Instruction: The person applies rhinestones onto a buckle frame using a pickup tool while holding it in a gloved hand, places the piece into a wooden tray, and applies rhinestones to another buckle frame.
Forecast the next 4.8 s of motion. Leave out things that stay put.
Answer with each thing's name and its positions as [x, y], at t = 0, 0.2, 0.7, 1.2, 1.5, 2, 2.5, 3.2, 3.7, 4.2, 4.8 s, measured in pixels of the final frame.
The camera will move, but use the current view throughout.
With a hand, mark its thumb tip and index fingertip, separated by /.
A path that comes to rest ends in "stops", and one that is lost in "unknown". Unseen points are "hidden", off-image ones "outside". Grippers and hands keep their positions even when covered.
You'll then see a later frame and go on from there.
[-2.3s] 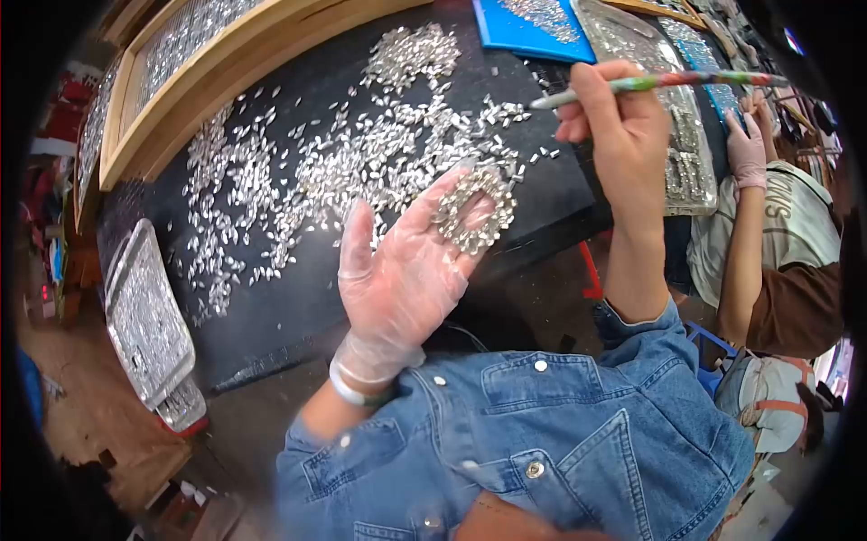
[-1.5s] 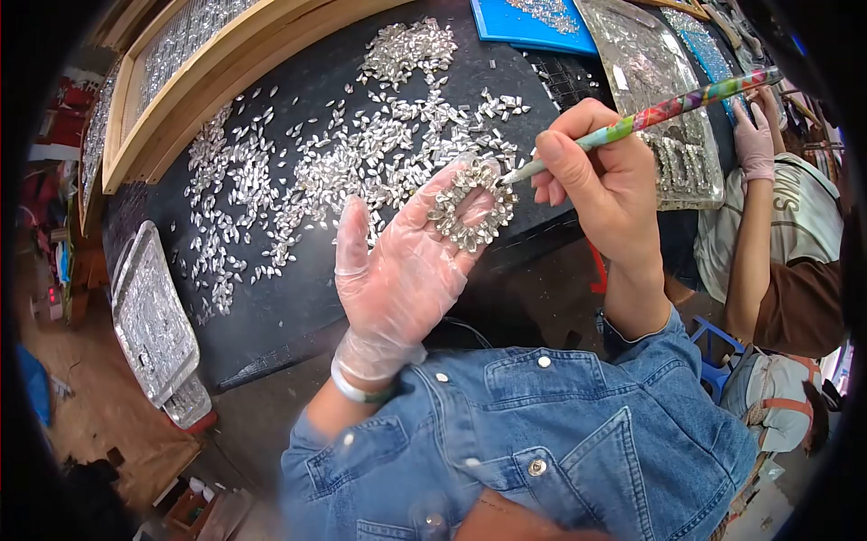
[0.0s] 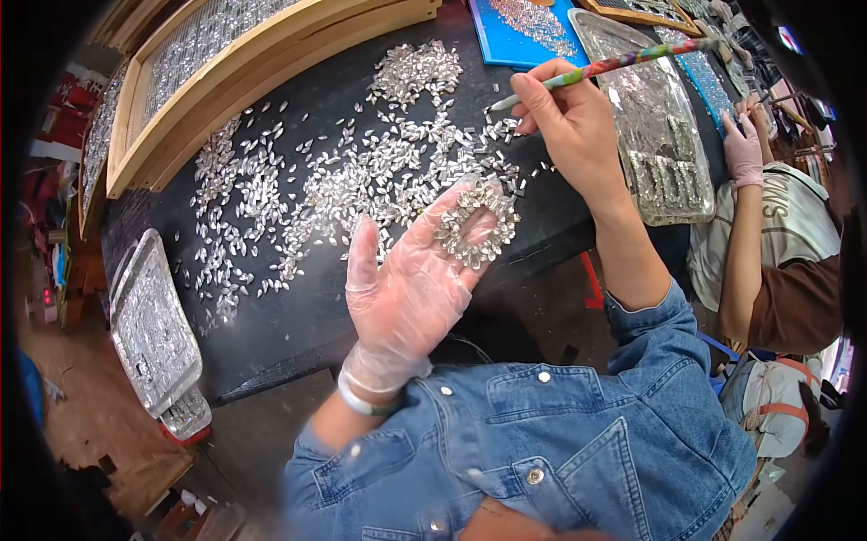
colorful rhinestone pickup pen: [603, 66] [617, 72] [643, 168] [648, 212] [646, 211] [663, 167] [607, 80] [639, 193] [642, 197] [624, 115] [592, 82]
right hand: [515, 87]/[518, 93] [530, 83]/[530, 92] [541, 185]/[561, 199] [524, 209]/[547, 233] [523, 210]/[546, 233] [563, 152]/[573, 165] [514, 101]/[524, 108] [537, 204]/[548, 198] [537, 216]/[540, 204] [531, 122]/[533, 122] [490, 117]/[498, 122]

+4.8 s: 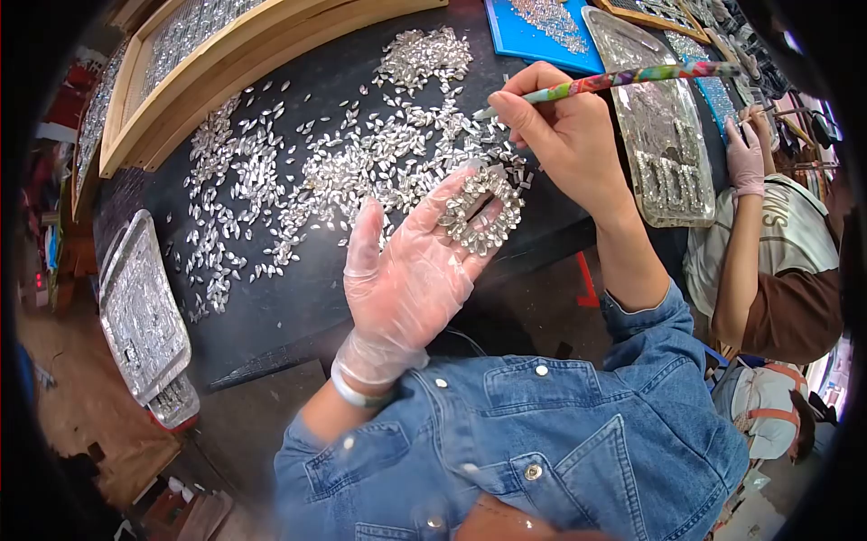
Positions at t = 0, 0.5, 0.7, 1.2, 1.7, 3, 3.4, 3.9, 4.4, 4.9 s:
rhinestone buckle frame: [482, 210] [482, 210] [481, 210] [481, 210] [479, 214] [478, 223] [454, 196] [459, 246] [470, 228] [467, 229]
colorful rhinestone pickup pen: [607, 80] [596, 75] [591, 73] [592, 73] [590, 126] [573, 106] [663, 130] [641, 161] [625, 142] [631, 141]

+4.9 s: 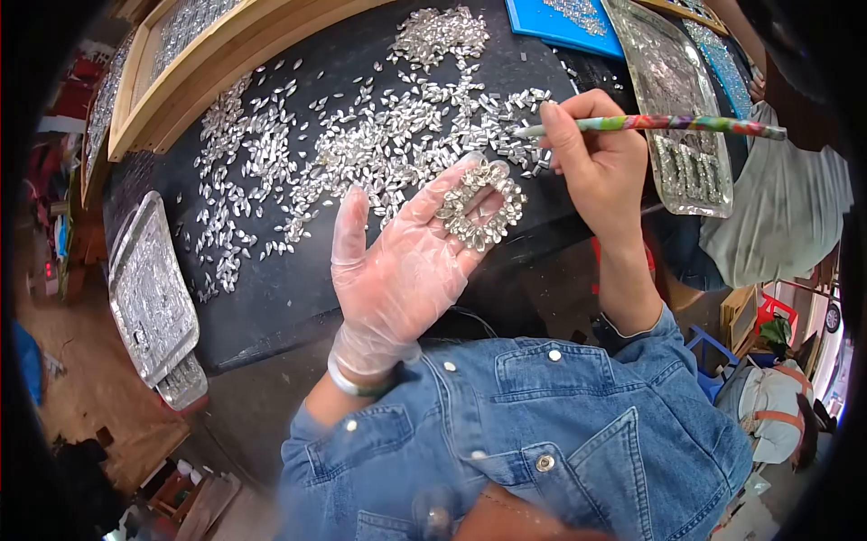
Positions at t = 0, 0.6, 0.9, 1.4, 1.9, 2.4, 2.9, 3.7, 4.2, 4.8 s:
colorful rhinestone pickup pen: [650, 122] [643, 127] [650, 170] [649, 205] [655, 215] [660, 225] [651, 150] [654, 202] [650, 180] [687, 178]
right hand: [548, 118]/[553, 126] [540, 117]/[547, 132] [530, 164]/[547, 170] [497, 188]/[522, 197] unknown

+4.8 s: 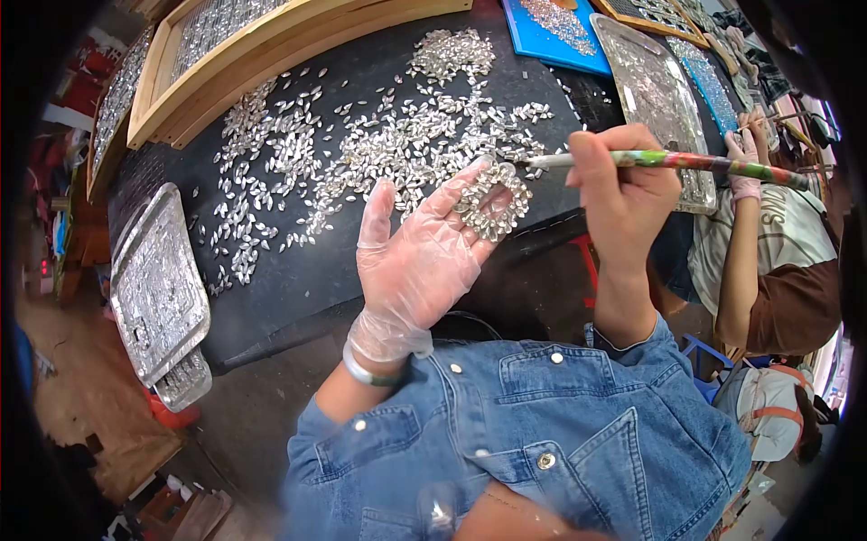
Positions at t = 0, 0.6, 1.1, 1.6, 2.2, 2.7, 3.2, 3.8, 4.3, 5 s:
rhinestone buckle frame: [493, 202] [479, 195] [438, 213] [429, 227] [251, 302] [247, 309] [237, 260] stops
colorful rhinestone pickup pen: [664, 160] [628, 202] [628, 218] [586, 206] [588, 215] [535, 285] [365, 239] [363, 206] [307, 234] [273, 269]
left hand: [383, 180]/[484, 167] [358, 191]/[457, 155] [317, 208]/[421, 167] [313, 212]/[411, 175] [187, 336]/[228, 267] [178, 332]/[225, 274] [179, 295]/[220, 235] [185, 293]/[224, 236] stops
right hand: [561, 146]/[577, 160] [582, 187]/[580, 193] [568, 213]/[568, 205] [512, 230]/[514, 224] [510, 214]/[512, 211] [465, 277]/[467, 277] [321, 258]/[316, 248] [296, 235]/[304, 230] [270, 251]/[278, 245] [232, 274]/[255, 294]

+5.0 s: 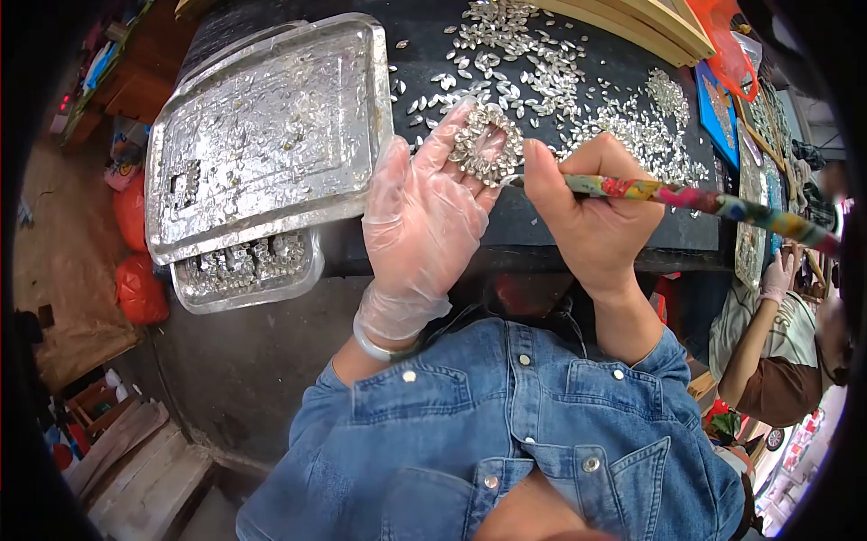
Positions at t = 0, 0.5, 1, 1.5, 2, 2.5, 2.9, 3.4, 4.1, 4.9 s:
rhinestone buckle frame: [488, 145] [484, 146] [485, 143] [486, 142] [488, 142] [454, 126] [460, 126] [479, 132] [499, 146] [522, 163]
colorful rhinestone pickup pen: [671, 195] [668, 213] [669, 200] [662, 180] [638, 145] [669, 107] [648, 115] [690, 128] [692, 144] [684, 94]
left hand: [379, 148]/[468, 109] [394, 143]/[472, 106] [393, 136]/[471, 104] [389, 136]/[469, 104] [385, 141]/[468, 109] [369, 154]/[429, 107] [378, 148]/[428, 100] [379, 149]/[454, 105] unknown
right hand: [527, 157]/[562, 196] [513, 161]/[550, 199] [517, 158]/[555, 195] [523, 152]/[553, 183] [565, 122]/[571, 151] [579, 102]/[580, 113] [545, 123]/[552, 128] [593, 108]/[593, 110] [588, 131]/[590, 133] [595, 91]/[593, 91]

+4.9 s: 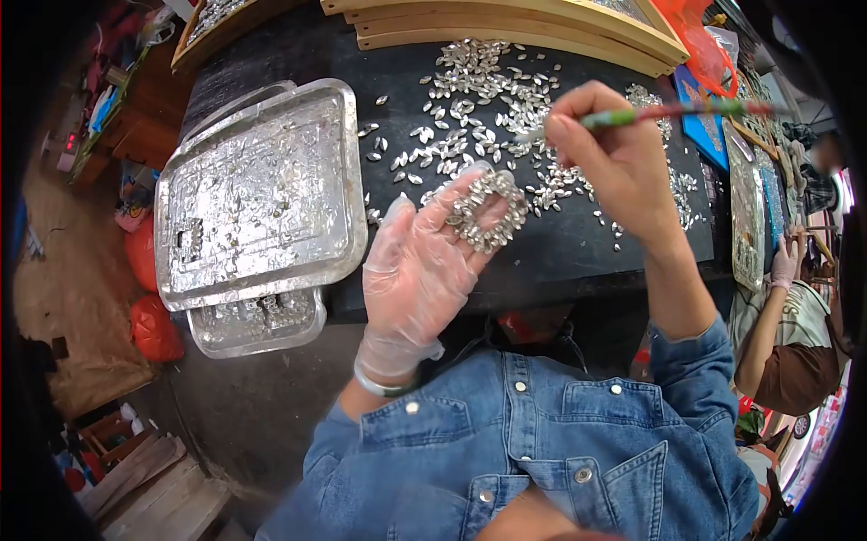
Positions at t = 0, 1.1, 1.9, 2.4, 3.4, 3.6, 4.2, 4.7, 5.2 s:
rhinestone buckle frame: [488, 211] [475, 200] [481, 204] [484, 207] [466, 192] [467, 192] [484, 204] [501, 215] [522, 272]
colorful rhinestone pickup pen: [643, 114] [588, 58] [591, 82] [558, 37] [451, 30] [606, 60] [644, 121] [656, 126] [590, 128]
right hand: [552, 129]/[550, 129] [503, 99]/[503, 105] [512, 127]/[512, 131] [491, 79]/[491, 86] [417, 64]/[420, 73] [520, 98]/[518, 102] [539, 163]/[543, 166] [557, 145]/[560, 147] [508, 161]/[507, 164]

